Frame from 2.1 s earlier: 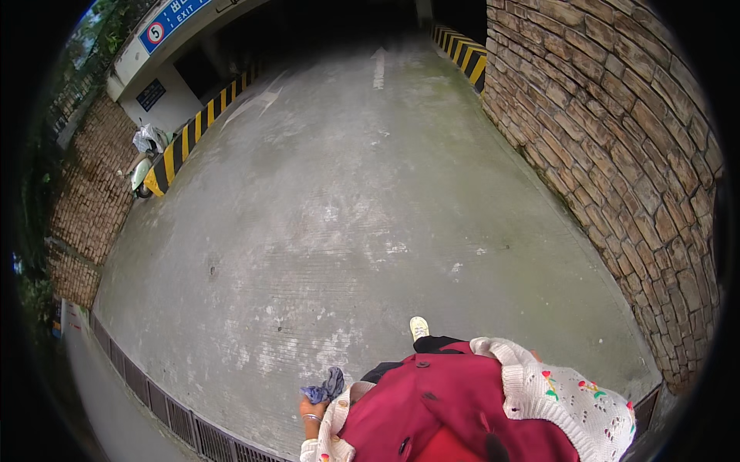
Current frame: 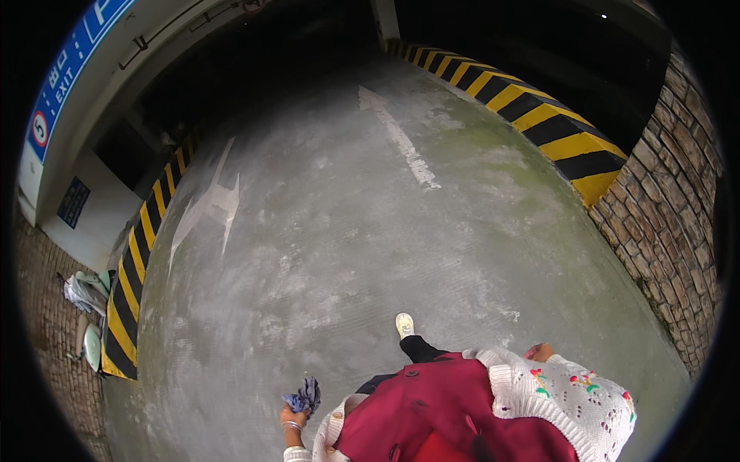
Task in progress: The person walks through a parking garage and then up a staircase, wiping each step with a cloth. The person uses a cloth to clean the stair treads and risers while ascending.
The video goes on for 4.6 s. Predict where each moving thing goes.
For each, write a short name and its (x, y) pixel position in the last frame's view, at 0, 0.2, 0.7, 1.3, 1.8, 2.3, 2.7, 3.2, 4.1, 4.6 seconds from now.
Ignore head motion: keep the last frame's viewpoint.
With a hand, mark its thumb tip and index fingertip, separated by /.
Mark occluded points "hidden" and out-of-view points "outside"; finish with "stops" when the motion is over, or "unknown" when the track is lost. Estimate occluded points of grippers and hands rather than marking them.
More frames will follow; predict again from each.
blue-gray striped cloth: (304, 397) (303, 363) (266, 312) (238, 203) (230, 187) (245, 94) (266, 73) (289, 69) (309, 56) (311, 52)
left hand: (311, 411)/(297, 403) (304, 376)/(291, 375) (275, 308)/(270, 311) (229, 205)/(233, 210) (239, 183)/(236, 187) (241, 94)/(240, 94) (262, 72)/(265, 73) (278, 71)/(282, 71) (308, 56)/(312, 56) (310, 53)/(312, 51)
right hand: (528, 359)/(524, 359) (453, 295)/(449, 295) (398, 202)/(395, 203) (340, 150)/(338, 151) (324, 141)/(327, 141) (292, 92)/(299, 94) (273, 64)/(271, 67) (276, 65)/(276, 64) (308, 53)/(309, 52) (311, 50)/(312, 50)

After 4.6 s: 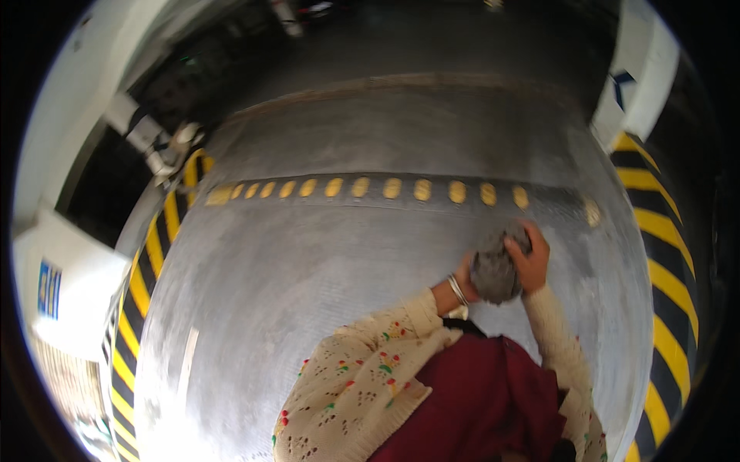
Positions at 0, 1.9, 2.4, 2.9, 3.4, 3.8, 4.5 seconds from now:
blue-gray striped cloth: (498, 267) (572, 149) (570, 104) (569, 81) (568, 65) (568, 55) (567, 40)
left hand: (485, 240)/(509, 243) (488, 95)/(486, 96) (516, 62)/(516, 62) (493, 61)/(491, 62) (515, 37)/(515, 37) (520, 33)/(520, 33) (540, 28)/(540, 29)
right hand: (505, 240)/(513, 223) (573, 151)/(575, 157) (565, 106)/(567, 112) (566, 89)/(568, 94) (569, 65)/(572, 68) (557, 64)/(558, 67) (566, 39)/(568, 42)

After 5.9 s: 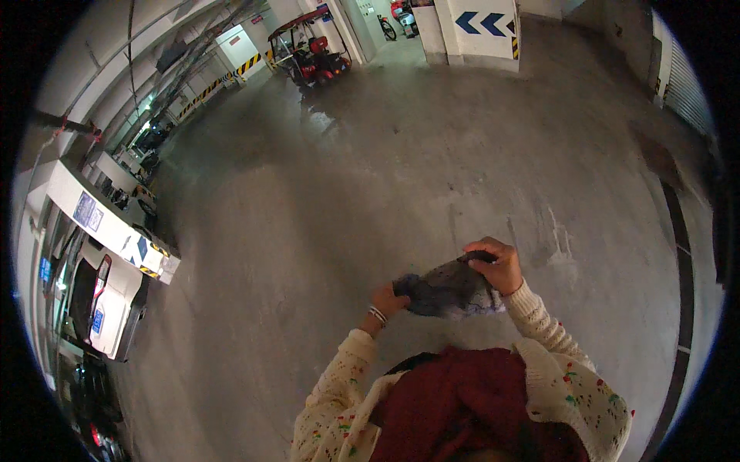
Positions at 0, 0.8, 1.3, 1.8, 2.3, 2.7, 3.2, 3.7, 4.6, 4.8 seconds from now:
blue-gray striped cloth: (449, 290) (358, 374) (206, 373) (217, 374) (226, 335) (262, 349) (336, 260) (413, 158) (517, 80) (547, 75)
left hand: (408, 304)/(404, 293) (290, 342)/(297, 321) (193, 344)/(193, 338) (201, 332)/(201, 330) (206, 300)/(216, 297) (252, 322)/(264, 327) (324, 249)/(330, 250) (394, 164)/(400, 160) (499, 69)/(502, 68) (527, 65)/(532, 64)
right hand: (474, 265)/(468, 251) (473, 379)/(471, 369) (232, 389)/(229, 384) (247, 416)/(244, 412) (246, 364)/(252, 348) (273, 366)/(281, 362) (336, 263)/(342, 261) (412, 148)/(417, 146) (534, 90)/(537, 92) (560, 87)/(564, 92)

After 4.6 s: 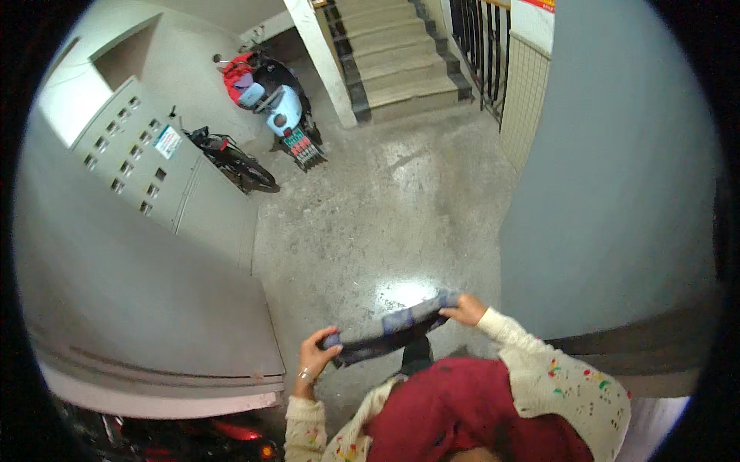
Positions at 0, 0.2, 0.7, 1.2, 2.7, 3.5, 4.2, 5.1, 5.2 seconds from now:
blue-gray striped cloth: (391, 329) (409, 238) (410, 123) (392, 70) (385, 5) outside outside outside outside
left hand: (340, 347)/(334, 330) (350, 253)/(355, 239) (369, 118)/(370, 112) (369, 67)/(365, 67) outside/(386, 1) outside outside outside outside
right hand: (438, 312)/(438, 303) (461, 245)/(469, 243) (444, 136)/(453, 141) (418, 74)/(419, 75) (392, 8)/(387, 13) outside outside outside outside

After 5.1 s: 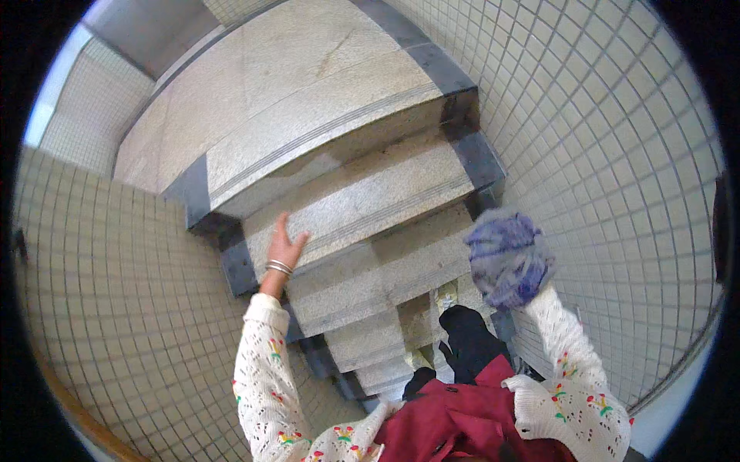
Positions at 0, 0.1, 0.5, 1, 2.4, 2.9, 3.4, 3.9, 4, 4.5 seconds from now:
blue-gray striped cloth: (508, 259) (508, 196) (445, 73) (385, 91) (218, 156) (434, 96) (450, 75) (353, 106) (434, 90) (517, 80)
left hand: (305, 236)/(283, 214) (288, 210)/(261, 191) (299, 193)/(270, 162) (325, 167)/(290, 142) (380, 273)/(362, 255) (347, 196)/(308, 173) (335, 180)/(284, 162) (323, 194)/(274, 178) (317, 197)/(269, 178) (299, 205)/(256, 180)
right hand: (539, 208)/(519, 193) (540, 148)/(521, 135) (441, 68)/(443, 50) (372, 98)/(368, 76) (231, 148)/(233, 149) (439, 90)/(442, 84) (418, 83)/(421, 74) (351, 117)/(343, 115) (414, 93)/(408, 85) (522, 94)/(520, 80)

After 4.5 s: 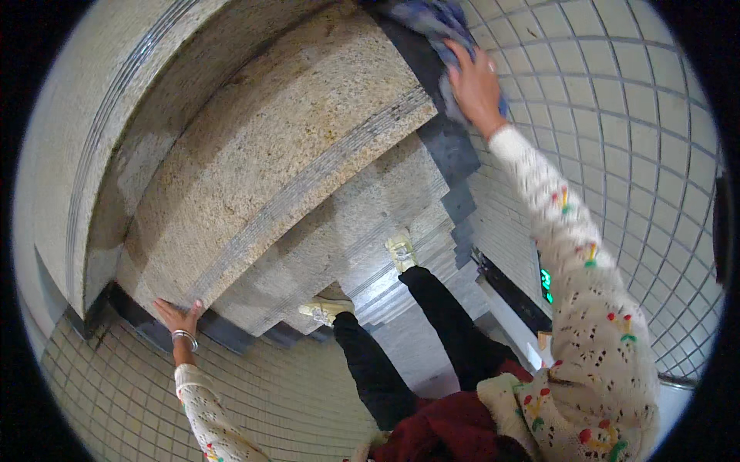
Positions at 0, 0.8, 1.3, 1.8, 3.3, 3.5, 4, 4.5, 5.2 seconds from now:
blue-gray striped cloth: (445, 40) (235, 153) (141, 273) (178, 281) (483, 154) (487, 118) (202, 284) (195, 303) (211, 308)
left hand: (198, 303)/(156, 298) (233, 279)/(187, 282) (288, 341)/(266, 330) (270, 308)/(233, 305) (264, 301)/(228, 311) (268, 291)/(233, 300) (274, 353)/(251, 347) (321, 357)/(312, 347) (335, 359)/(327, 350)
right hand: (451, 67)/(450, 42) (243, 174)/(215, 153) (150, 282)/(124, 279) (214, 293)/(200, 294) (478, 148)/(499, 120) (442, 115)/(459, 87) (189, 305)/(169, 302) (216, 297)/(195, 310) (220, 304)/(209, 317)

